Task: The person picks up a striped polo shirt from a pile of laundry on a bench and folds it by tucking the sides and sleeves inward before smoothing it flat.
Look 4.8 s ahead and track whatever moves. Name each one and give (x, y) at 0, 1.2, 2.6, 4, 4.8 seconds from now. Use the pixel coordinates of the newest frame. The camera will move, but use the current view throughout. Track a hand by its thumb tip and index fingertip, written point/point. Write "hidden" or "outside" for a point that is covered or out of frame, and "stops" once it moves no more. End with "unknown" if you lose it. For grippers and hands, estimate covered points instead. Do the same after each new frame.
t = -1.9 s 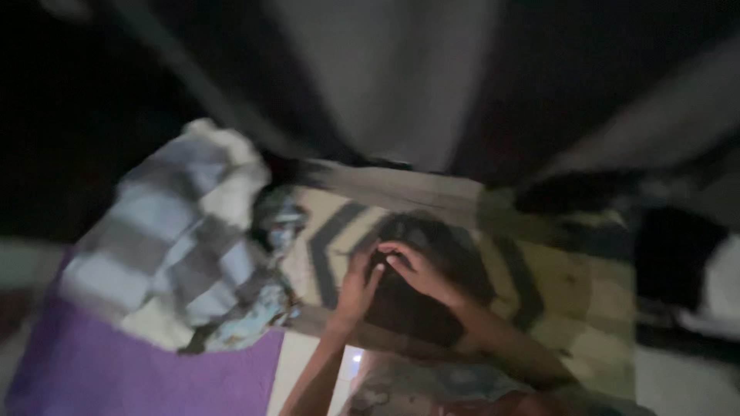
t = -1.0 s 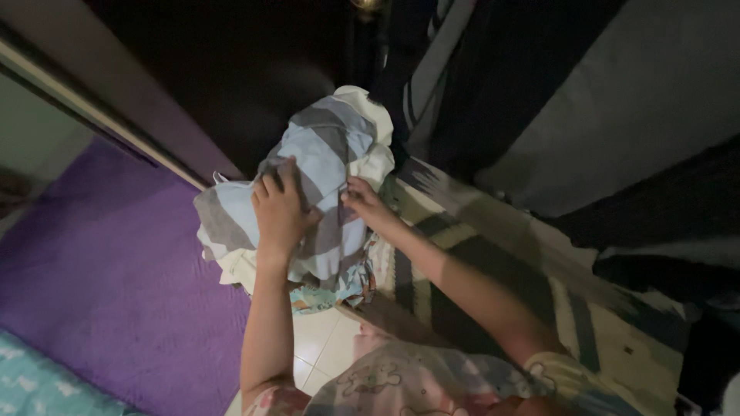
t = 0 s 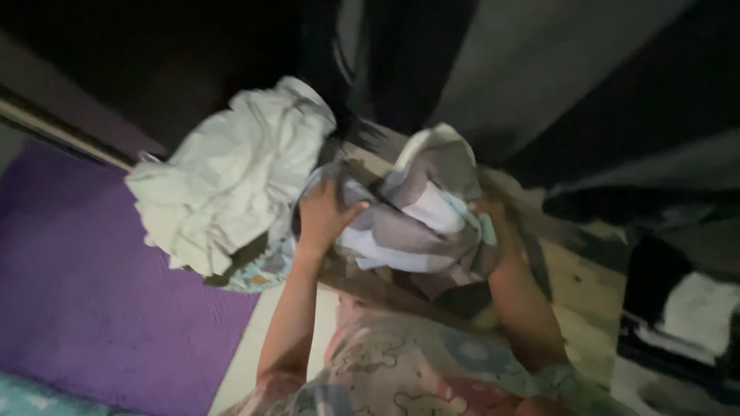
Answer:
blue and gray striped polo shirt: (410, 214) (408, 233) (390, 208) (377, 197) (366, 195)
left hand: (365, 205)/(338, 176) (362, 196)/(371, 182) (335, 261)/(313, 247) (342, 278)/(344, 261) (350, 284)/(355, 273)
right hand: (480, 193)/(466, 189) (424, 219)/(431, 189) (387, 258)/(383, 243) (333, 218)/(334, 191) (330, 188)/(320, 185)

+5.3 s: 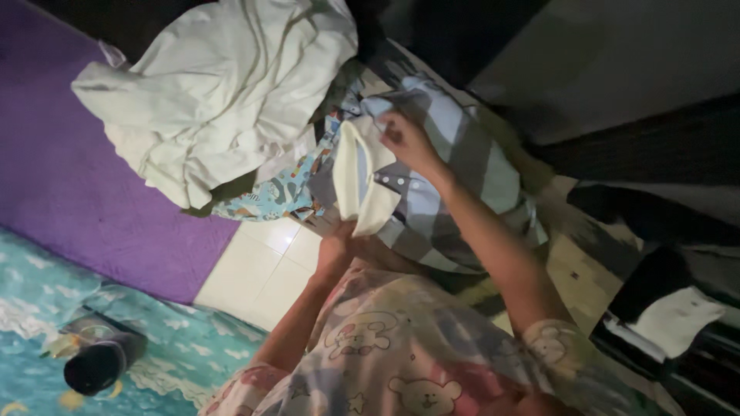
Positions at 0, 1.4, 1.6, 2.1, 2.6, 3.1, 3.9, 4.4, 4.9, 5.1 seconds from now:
blue and gray striped polo shirt: (437, 179) (427, 193) (424, 187) (424, 187) (444, 197) (451, 204) (437, 183) (433, 186) (441, 177) (440, 173)
left hand: (360, 237)/(358, 221) (423, 95)/(411, 84) (405, 57)/(399, 68) (359, 45)/(375, 52) (380, 72)/(398, 84) (416, 128)/(408, 81) (414, 255)/(428, 219) (402, 260)/(412, 254) (359, 210)/(350, 206) (411, 263)/(413, 245)
right hand: (381, 139)/(380, 124) (456, 129)/(472, 94) (466, 145)/(472, 121) (500, 191)/(500, 178) (550, 198)/(557, 180) (587, 150)/(592, 133) (524, 238)/(527, 236) (509, 251)/(519, 250) (533, 248)/(527, 242) (536, 245)/(529, 237)

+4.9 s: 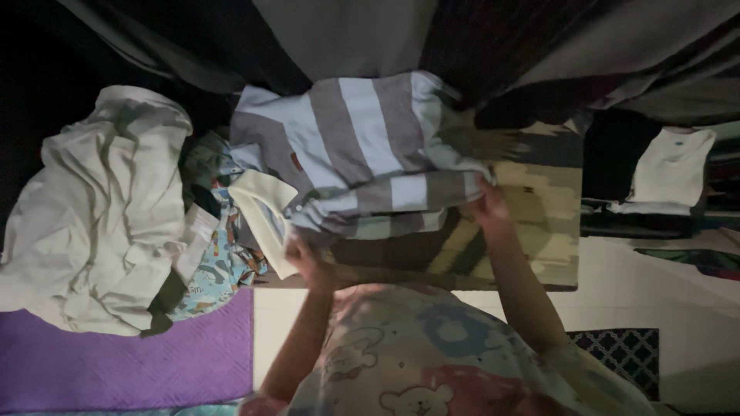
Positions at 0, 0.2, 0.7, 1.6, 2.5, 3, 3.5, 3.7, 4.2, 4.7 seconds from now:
blue and gray striped polo shirt: (353, 164) (351, 161) (365, 180) (359, 186) (352, 178) (352, 183) (357, 188) (356, 187) (359, 193) (359, 187)
left hand: (298, 237)/(292, 237) (375, 253)/(367, 237) (308, 290)/(301, 266) (261, 149)/(232, 142) (282, 233)/(250, 228) (258, 264)/(244, 259) (276, 256)/(273, 257) (267, 242)/(269, 235) (258, 256)/(237, 251) (311, 233)/(291, 206)
right hand: (481, 173)/(474, 170) (481, 169)/(472, 164) (504, 198)/(506, 189) (446, 125)/(456, 123) (460, 195)/(474, 189) (495, 212)/(501, 214) (478, 184)/(488, 178) (464, 141)/(478, 137) (477, 109)/(494, 96) (438, 210)/(445, 185)

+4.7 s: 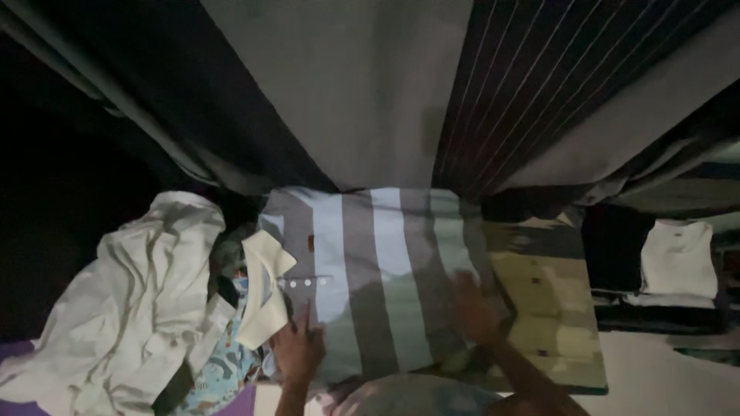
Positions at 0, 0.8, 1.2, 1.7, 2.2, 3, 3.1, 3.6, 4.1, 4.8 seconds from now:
blue and gray striped polo shirt: (370, 283) (362, 277) (354, 278) (366, 292) (364, 289) (369, 288) (368, 288) (362, 297) stops
left hand: (324, 329)/(308, 302) (376, 349)/(375, 324) (372, 329)/(372, 308) (361, 288)/(350, 267) (371, 286)/(364, 260) (354, 235)/(348, 214) (357, 240)/(352, 217) (345, 276)/(330, 254) (299, 355)/(274, 337) (297, 368)/(296, 365)
right hand: (446, 306)/(450, 281) (484, 292)/(489, 293) (406, 296)/(406, 274) (433, 261)/(430, 247) (438, 220)/(445, 212) (427, 221)/(436, 205) (414, 232)/(420, 215) (417, 259)/(421, 240) (475, 319)/(492, 291) (464, 277)/(465, 282)

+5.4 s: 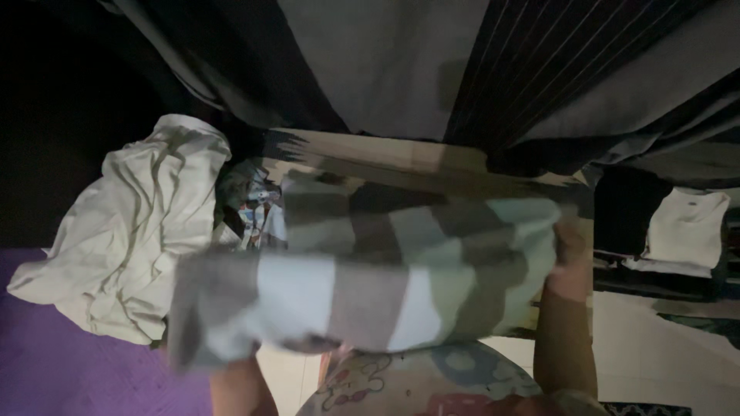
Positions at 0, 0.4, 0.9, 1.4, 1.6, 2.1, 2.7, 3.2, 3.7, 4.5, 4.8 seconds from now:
blue and gray striped polo shirt: (370, 277) (365, 247) (371, 215) (369, 219) (372, 215) (377, 199) (379, 200) (387, 239) stops
left hand: (256, 302)/(259, 297) (307, 305)/(311, 296) (316, 236)/(298, 215) (290, 285)/(283, 271) (289, 258)/(281, 246) (273, 230)/(253, 218) (272, 240)/(265, 234) (297, 325)/(308, 300) (352, 169)/(330, 153) (307, 181)/(290, 171) (317, 169)/(292, 156)
right hand: (549, 217)/(546, 216) (506, 223)/(498, 214) (509, 213)/(500, 203) (514, 203)/(522, 197) (484, 210)/(493, 208) (489, 211)/(494, 209) (513, 233)/(515, 205) (496, 240)/(500, 237) (465, 189)/(474, 191) (474, 182)/(476, 169) (488, 182)/(489, 168)

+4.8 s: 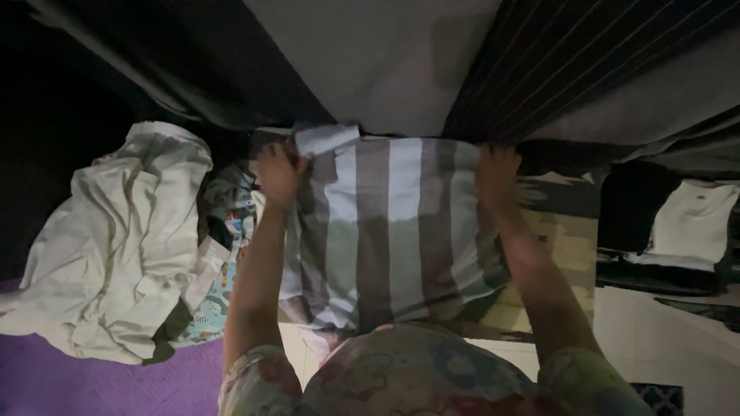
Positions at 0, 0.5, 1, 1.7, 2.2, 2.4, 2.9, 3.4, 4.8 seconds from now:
blue and gray striped polo shirt: (384, 229) (381, 228) (379, 233) (379, 236) (378, 227) (376, 230) (376, 229) (364, 237) (337, 225)
left hand: (303, 159)/(276, 146) (283, 128)/(277, 118) (316, 198)/(298, 175) (339, 194)/(321, 177) (344, 235)/(335, 210) (354, 260)/(349, 241) (353, 274)/(344, 243) (271, 237)/(263, 230) (233, 248)/(225, 246)
right hand: (482, 164)/(482, 149) (445, 180)/(450, 160) (436, 192)/(442, 168) (447, 192)/(452, 172) (479, 264)/(493, 252) (484, 267)/(486, 261) (428, 252)/(429, 236) (454, 210)/(460, 197) (247, 223)/(212, 229)

